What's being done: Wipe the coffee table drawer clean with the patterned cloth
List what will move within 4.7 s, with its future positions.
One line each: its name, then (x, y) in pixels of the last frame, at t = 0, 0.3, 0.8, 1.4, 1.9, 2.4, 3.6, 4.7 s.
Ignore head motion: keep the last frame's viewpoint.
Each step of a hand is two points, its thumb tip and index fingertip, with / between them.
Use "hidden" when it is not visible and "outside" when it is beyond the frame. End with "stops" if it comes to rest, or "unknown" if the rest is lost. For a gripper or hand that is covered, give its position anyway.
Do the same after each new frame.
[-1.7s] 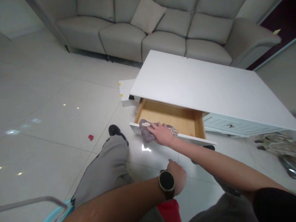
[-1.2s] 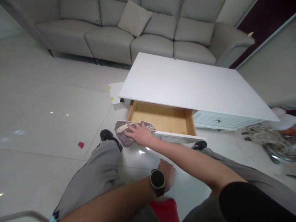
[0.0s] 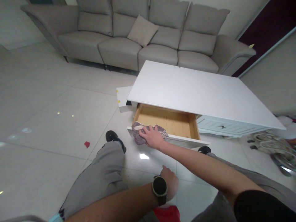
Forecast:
purple patterned cloth: (144, 133) (131, 130) (177, 139) (192, 141) (191, 140) (189, 136) (176, 129) (156, 123)
right hand: (145, 140)/(139, 131) (131, 134)/(124, 131) (184, 149)/(176, 142) (198, 150)/(191, 140) (194, 147)/(189, 137) (192, 142)/(188, 133) (177, 135)/(173, 125) (143, 127)/(139, 121)

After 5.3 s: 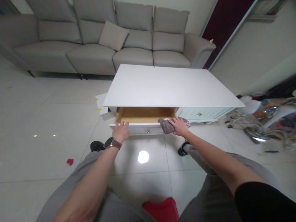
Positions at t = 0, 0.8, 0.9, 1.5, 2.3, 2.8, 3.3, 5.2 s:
purple patterned cloth: (170, 125) (152, 126) (144, 126) (114, 126) (149, 128) (172, 128) (144, 129) hidden
left hand: (129, 130)/(128, 123) (127, 135)/(124, 129) (124, 137)/(121, 137) (115, 137)/(113, 139) (132, 128)/(132, 126) (134, 128)/(132, 130) (133, 128)/(132, 127) (134, 127)/(132, 126)
right hand: (173, 130)/(168, 121) (154, 131)/(150, 122) (145, 131)/(141, 122) (109, 127)/(106, 124) (153, 134)/(148, 125) (175, 131)/(170, 124) (145, 134)/(142, 125) unknown

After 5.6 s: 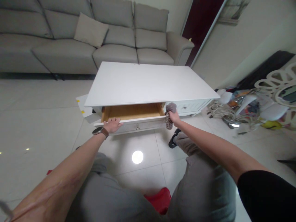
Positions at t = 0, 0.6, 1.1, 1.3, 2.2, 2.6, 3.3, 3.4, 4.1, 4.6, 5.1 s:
purple patterned cloth: (170, 115) (158, 116) (149, 118) stops
left hand: (123, 123)/(120, 123) (117, 127)/(118, 123) (100, 125)/(102, 124) stops
right hand: (168, 113)/(167, 111) (156, 123)/(154, 113) (149, 125)/(146, 115) stops

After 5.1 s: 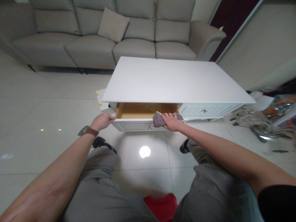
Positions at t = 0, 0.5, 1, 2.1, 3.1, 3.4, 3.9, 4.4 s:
purple patterned cloth: (163, 119) (164, 119) (173, 119) (119, 119) (153, 122) (177, 124) (137, 125) (134, 124)
left hand: (114, 121)/(116, 120) (114, 121)/(116, 120) (115, 121)/(117, 120) (91, 123)/(96, 119) (117, 119)/(117, 123) (118, 119)/(118, 123) (117, 113)/(119, 116) (119, 113)/(120, 116)
right hand: (163, 126)/(161, 116) (165, 125)/(162, 116) (176, 125)/(172, 116) (107, 129)/(105, 126) (151, 134)/(149, 133) (178, 134)/(171, 131) (135, 137)/(130, 130) (131, 133)/(128, 131)

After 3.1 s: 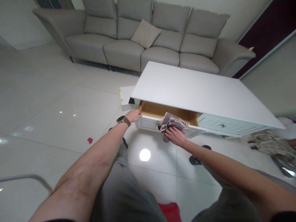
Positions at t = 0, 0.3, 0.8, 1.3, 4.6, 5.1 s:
purple patterned cloth: (172, 125) (195, 132) (157, 125) (154, 123) (179, 132) (186, 133)
left hand: (141, 115)/(140, 119) (141, 115)/(140, 119) (143, 110)/(142, 113) (145, 110)/(143, 113) (143, 115)/(141, 117) (143, 115)/(142, 117)
right hand: (168, 136)/(166, 134) (194, 141)/(187, 138) (153, 135)/(149, 127) (150, 130)/(148, 128) (189, 130)/(194, 128) unknown

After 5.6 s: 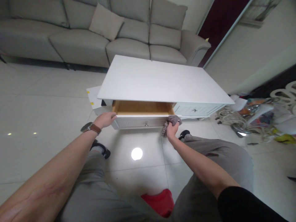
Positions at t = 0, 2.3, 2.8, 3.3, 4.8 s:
purple patterned cloth: (171, 123) hidden (144, 130) (143, 132) (112, 129)
left hand: (116, 117)/(116, 118) (116, 117)/(116, 119) (115, 116)/(116, 119) (115, 117)/(115, 119) (86, 119)/(93, 111)

